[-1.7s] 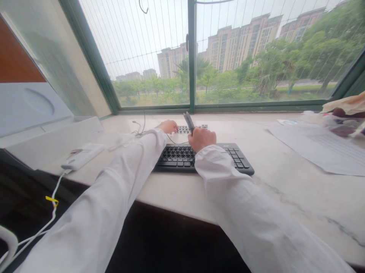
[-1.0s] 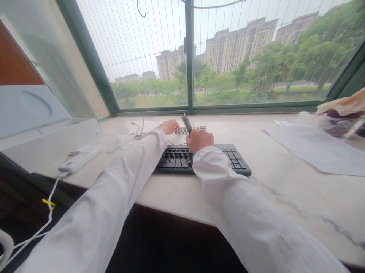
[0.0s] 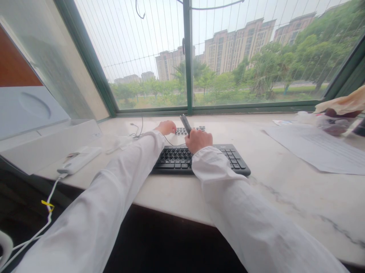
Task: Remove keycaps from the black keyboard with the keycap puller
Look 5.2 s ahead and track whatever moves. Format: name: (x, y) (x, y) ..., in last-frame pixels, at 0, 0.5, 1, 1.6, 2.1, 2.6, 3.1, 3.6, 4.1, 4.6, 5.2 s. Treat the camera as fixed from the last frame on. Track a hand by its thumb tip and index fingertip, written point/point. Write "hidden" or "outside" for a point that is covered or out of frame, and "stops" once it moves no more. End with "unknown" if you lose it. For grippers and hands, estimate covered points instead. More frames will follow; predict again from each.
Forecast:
gray keycap puller: (186, 125) (183, 123) (179, 133) (172, 138) (167, 138) (167, 137) (165, 136) (166, 137) (163, 136) (165, 138) (165, 139)
small black keycap: (175, 133) (165, 131) hidden hidden hidden hidden hidden hidden hidden hidden hidden
left hand: (175, 133)/(176, 131) (169, 128)/(169, 129) (150, 154)/(156, 153) (152, 161)/(159, 157) (151, 160)/(158, 157) stops
right hand: (189, 135)/(192, 137) (185, 131)/(189, 133) (178, 136)/(178, 131) (162, 146)/(165, 147) (160, 147)/(163, 149) (159, 146)/(161, 148) (159, 147)/(161, 147) (158, 148)/(160, 149) (155, 149)/(159, 148) (160, 156)/(161, 149) (157, 157)/(161, 148)

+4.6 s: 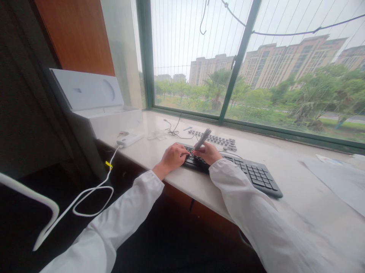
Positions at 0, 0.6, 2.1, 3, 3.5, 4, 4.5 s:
gray keycap puller: (202, 140) (202, 140) (200, 139) (190, 138) (196, 138) stops
right hand: (193, 154)/(195, 148) (193, 154)/(196, 147) (192, 156)/(193, 147) (192, 155)/(190, 147) (190, 149)/(192, 148) (192, 145)/(194, 147) (190, 145)/(194, 144)

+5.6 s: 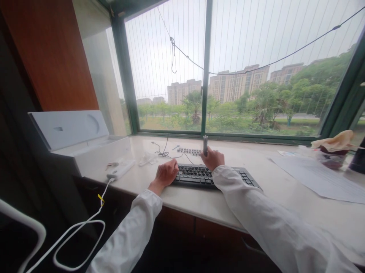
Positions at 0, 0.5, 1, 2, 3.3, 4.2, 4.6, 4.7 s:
gray keycap puller: (205, 147) (210, 151) (210, 151) (208, 151) (207, 151) (200, 155) (190, 155) (190, 155)
small black keycap: (176, 165) (172, 159) (188, 149) (190, 152) hidden hidden hidden hidden
left hand: (176, 165)/(177, 167) (176, 160)/(175, 158) (189, 149)/(189, 149) (190, 153)/(191, 153) (191, 144)/(190, 144) (180, 173)/(182, 170) stops
right hand: (204, 152)/(206, 153) (209, 156)/(210, 157) (209, 156)/(211, 157) (208, 156)/(210, 157) (209, 155)/(209, 155) (194, 162)/(196, 164) (186, 163)/(187, 168) (185, 163)/(186, 169)

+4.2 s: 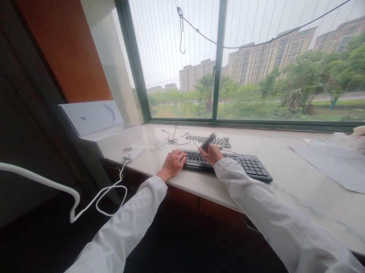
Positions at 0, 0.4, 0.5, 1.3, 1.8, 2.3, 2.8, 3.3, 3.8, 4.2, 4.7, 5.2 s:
gray keycap puller: (207, 143) (196, 142) (197, 142) (193, 143) (189, 143) (193, 144) (193, 145) (191, 144) (190, 144) (188, 144) (189, 145) (191, 146)
right hand: (200, 149)/(203, 151) (192, 150)/(194, 155) (192, 150)/(193, 155) (189, 152)/(190, 153) (186, 152)/(186, 151) (187, 157)/(188, 151) stops

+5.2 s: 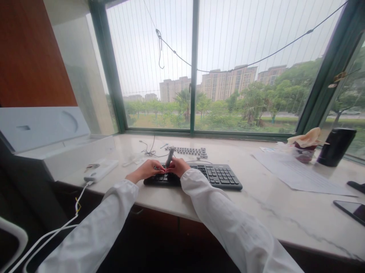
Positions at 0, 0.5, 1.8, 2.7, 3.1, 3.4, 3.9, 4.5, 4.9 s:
gray keycap puller: (169, 159) (170, 158) (168, 158) (165, 158) (165, 159) (166, 159) (186, 148) stops
right hand: (165, 173)/(166, 166) (166, 174)/(166, 166) (164, 172)/(166, 167) (161, 165)/(164, 164) (161, 167)/(164, 164) (162, 163)/(163, 161) (178, 152)/(177, 158) stops

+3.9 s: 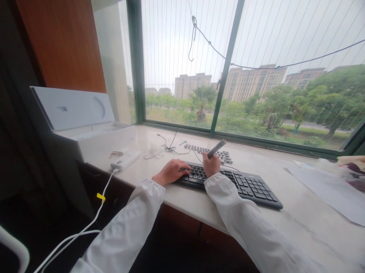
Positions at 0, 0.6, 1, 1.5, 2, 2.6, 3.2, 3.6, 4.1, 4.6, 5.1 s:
gray keycap puller: (215, 149) (213, 149) (213, 149) (211, 148) (237, 147) (233, 146) (232, 145) (228, 145) (240, 148) (232, 149) (229, 149)
small black keycap: hidden hidden hidden hidden hidden (179, 167) (181, 164) (185, 151) hidden hidden hidden
left hand: (190, 173)/(192, 171) (195, 173)/(196, 171) (196, 176)/(196, 174) (195, 173)/(192, 167) (191, 164)/(186, 165) (182, 171)/(185, 167) (186, 169)/(183, 165) (194, 158)/(192, 156) (200, 144)/(196, 141) (197, 142)/(196, 140) (196, 149)/(199, 147)
right hand: (205, 153)/(203, 159) (205, 153)/(203, 159) (205, 153)/(204, 159) (203, 153)/(203, 160) (226, 149)/(223, 153) (222, 149)/(220, 153) (221, 149)/(219, 154) (218, 150)/(216, 156) (226, 149)/(223, 153) (218, 152)/(217, 157) (216, 153)/(216, 159)

